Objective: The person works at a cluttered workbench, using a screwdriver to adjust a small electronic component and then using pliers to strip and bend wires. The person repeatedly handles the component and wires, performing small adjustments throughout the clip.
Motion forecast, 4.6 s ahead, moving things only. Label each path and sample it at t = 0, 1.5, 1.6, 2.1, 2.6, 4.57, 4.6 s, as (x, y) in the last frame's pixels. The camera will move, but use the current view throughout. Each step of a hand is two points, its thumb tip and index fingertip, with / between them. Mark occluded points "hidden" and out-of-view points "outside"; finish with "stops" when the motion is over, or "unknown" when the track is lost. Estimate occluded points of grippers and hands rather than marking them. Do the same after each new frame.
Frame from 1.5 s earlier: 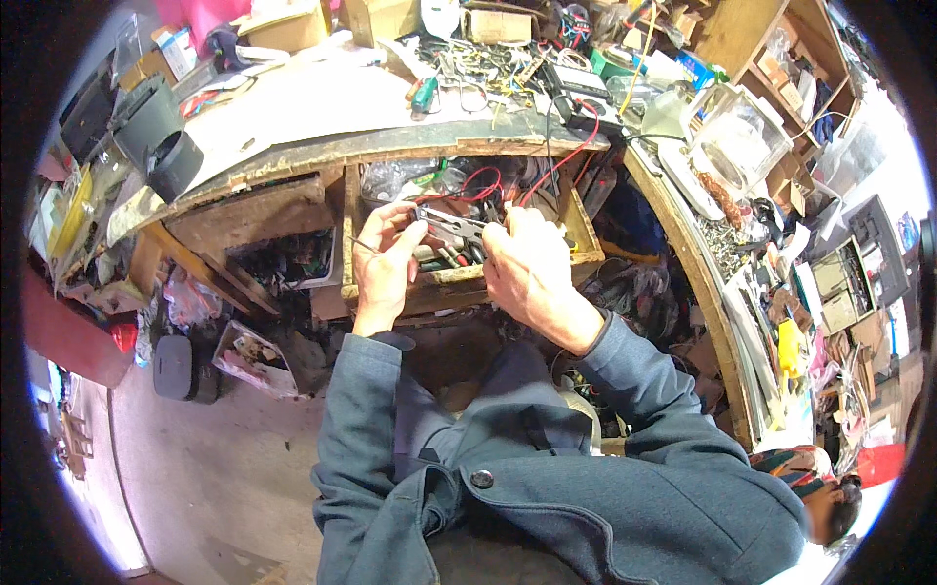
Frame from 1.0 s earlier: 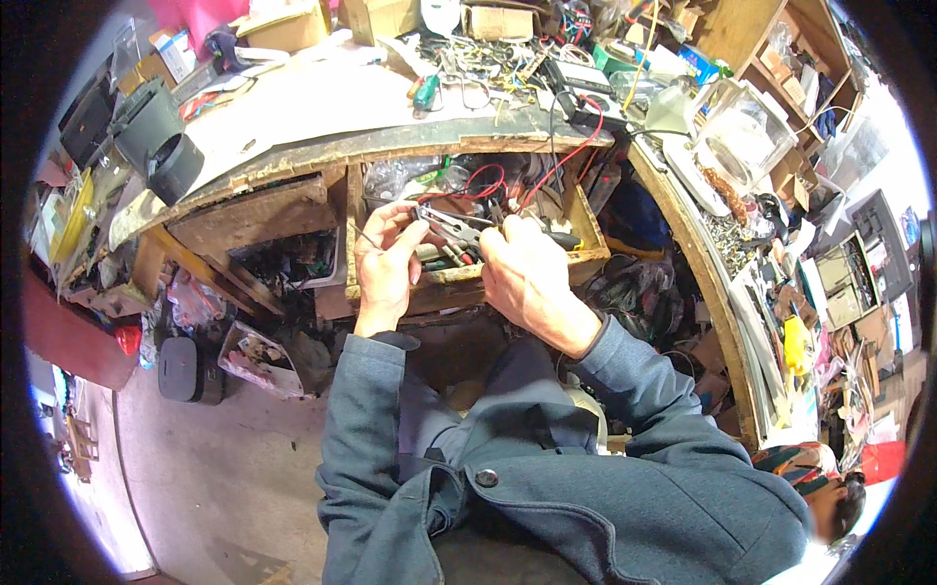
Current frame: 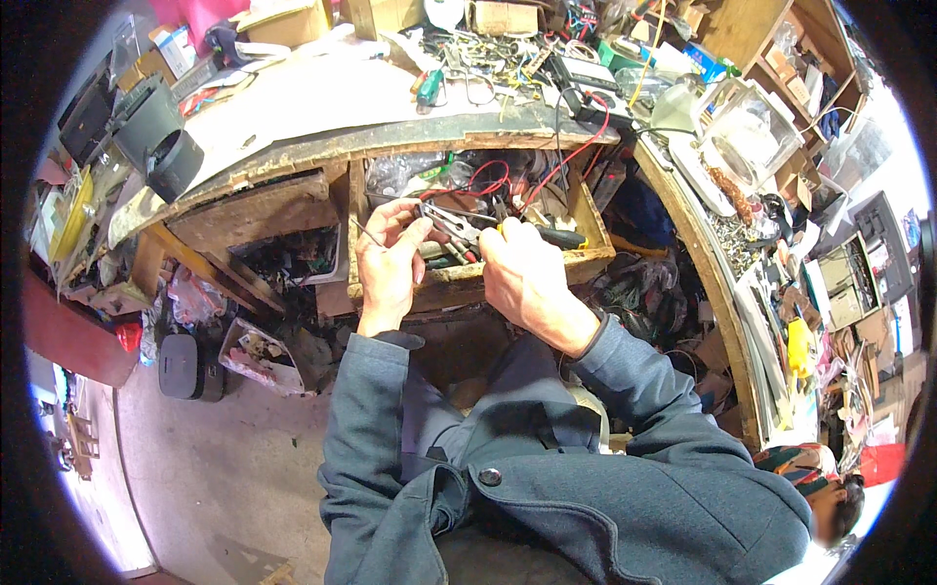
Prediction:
right hand: (492, 260)/(494, 252) (505, 260)/(503, 250) (505, 259)/(501, 248) (506, 256)/(509, 250) (506, 252)/(507, 248) (514, 250)/(511, 243) (514, 250)/(511, 243)

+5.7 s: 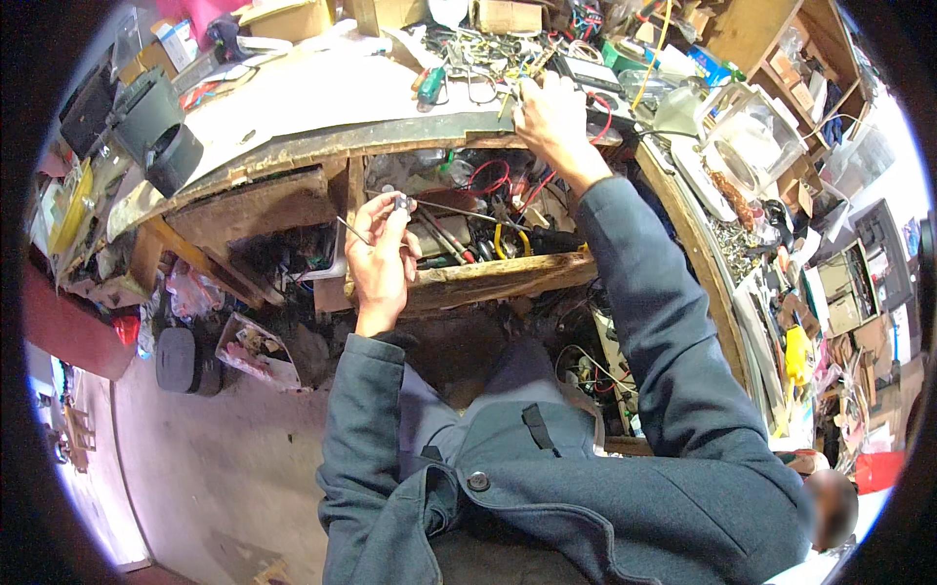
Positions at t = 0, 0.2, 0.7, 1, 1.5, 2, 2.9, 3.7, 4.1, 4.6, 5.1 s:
yellow-handled cutting pliers: (508, 238) (508, 238) (502, 236) (497, 206) (470, 218) (461, 204) (446, 208) (447, 209) (451, 204) (472, 207) (654, 236)
small metal electronic component: (400, 202) (403, 200) (406, 200) (413, 203) (413, 207) (414, 204) (422, 212) (424, 210) (424, 207) (425, 204) (413, 214)
thin metal screwdriver: (353, 231) (353, 228) (364, 231) (371, 225) (371, 224) (373, 223) (381, 220) (386, 213) (385, 210) (388, 207) (374, 214)
left hand: (401, 210)/(399, 193) (400, 208)/(397, 189) (402, 208)/(399, 188) (408, 209)/(410, 188) (413, 214)/(419, 196) (412, 215)/(418, 193) (420, 221)/(430, 198) (423, 216)/(434, 200) (422, 213)/(433, 199) (423, 213)/(432, 201) (409, 210)/(416, 202)
right hand: (518, 105)/(531, 94) (485, 150)/(492, 146) (514, 229)/(513, 218) (495, 202)/(490, 202) (476, 230)/(470, 200) (471, 220)/(480, 208) (470, 226)/(472, 216) (471, 220)/(475, 218) (472, 214)/(478, 211) (482, 221)/(491, 212) (652, 253)/(658, 258)

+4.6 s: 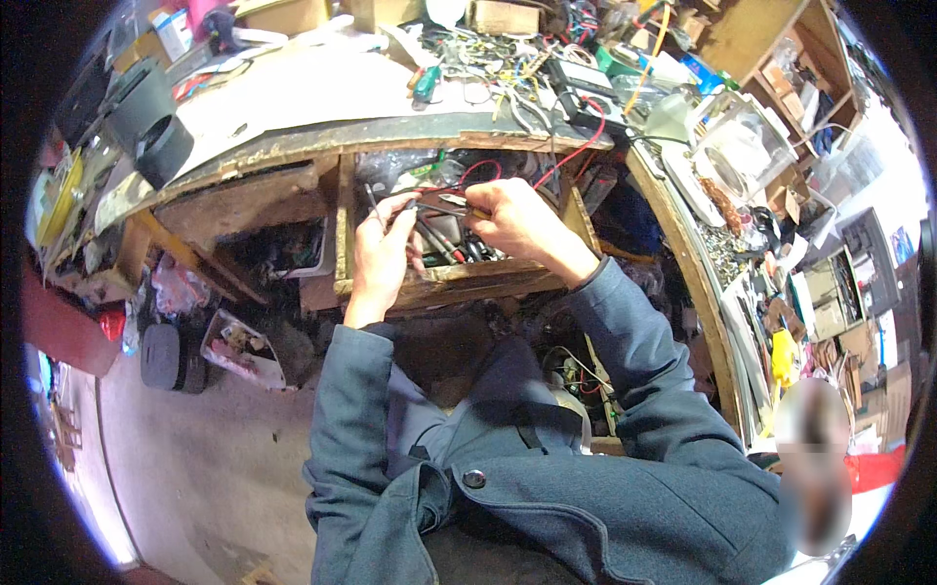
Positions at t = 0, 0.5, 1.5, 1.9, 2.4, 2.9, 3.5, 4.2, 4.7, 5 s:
yellow-handled cutting pliers: (460, 206) (630, 236) (762, 296) (551, 217) hidden hidden hidden (521, 222) stops
small metal electronic component: (411, 203) (399, 213) (410, 219) (417, 216) (431, 212) (444, 209) (431, 216) (425, 222) (429, 225) (433, 226)
left hand: (410, 212)/(419, 200) (395, 209)/(402, 201) (409, 217)/(415, 204) (409, 214)/(420, 202) (439, 218)/(448, 207) (444, 212)/(451, 220) (424, 213)/(432, 221) (418, 220)/(426, 214) (418, 219)/(429, 220) (427, 224)/(435, 222)
right hand: (469, 221)/(478, 211) (638, 252)/(644, 257) (755, 302)/(766, 301) (554, 219)/(569, 220) (450, 234)/(425, 204) (465, 216)/(456, 198) (443, 229)/(437, 204) (435, 224)/(437, 206) (442, 234)/(436, 211) (445, 230)/(442, 211)

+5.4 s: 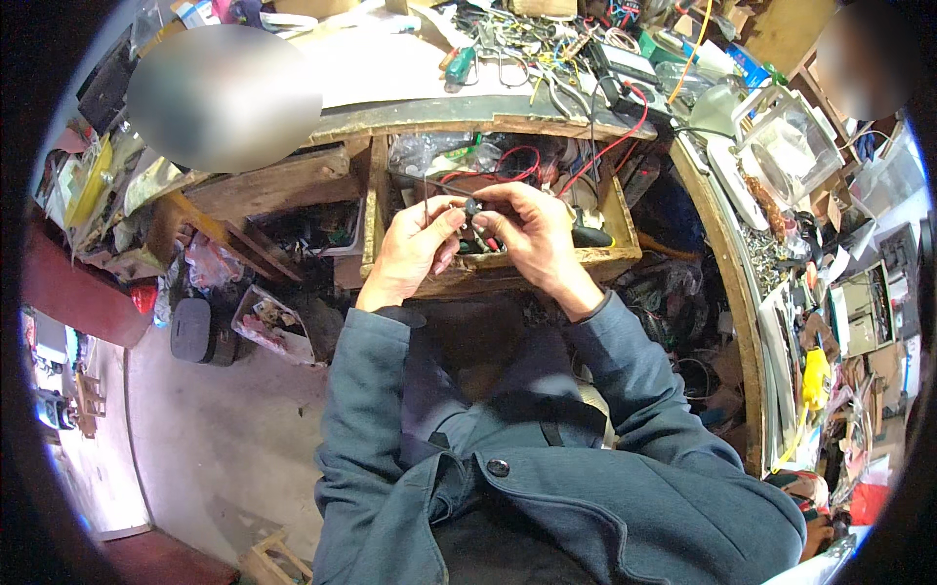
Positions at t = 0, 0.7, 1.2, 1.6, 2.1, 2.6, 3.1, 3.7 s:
small metal electronic component: (468, 212) (468, 212) (470, 205) (462, 194) (455, 188) stops
small round black cap: (471, 206) (472, 205) (508, 169) (507, 160) (543, 70) hidden hidden hidden
thin metal screwdriver: (426, 202) (423, 202) (424, 195) (411, 192) (404, 193) (397, 196) (393, 199) (400, 195)
left hand: (461, 210)/(474, 210) (460, 212)/(471, 210) (461, 207)/(473, 202) (453, 201)/(464, 185) (455, 205)/(444, 166) (451, 202)/(443, 177) (452, 203)/(440, 180) (453, 200)/(446, 185)
right hand: (481, 218)/(483, 197) (482, 214)/(481, 192) (515, 176)/(506, 165) (522, 163)/(514, 160) (540, 78)/(545, 66) (465, 191)/(461, 182) (460, 195)/(459, 187) (462, 186)/(460, 190)

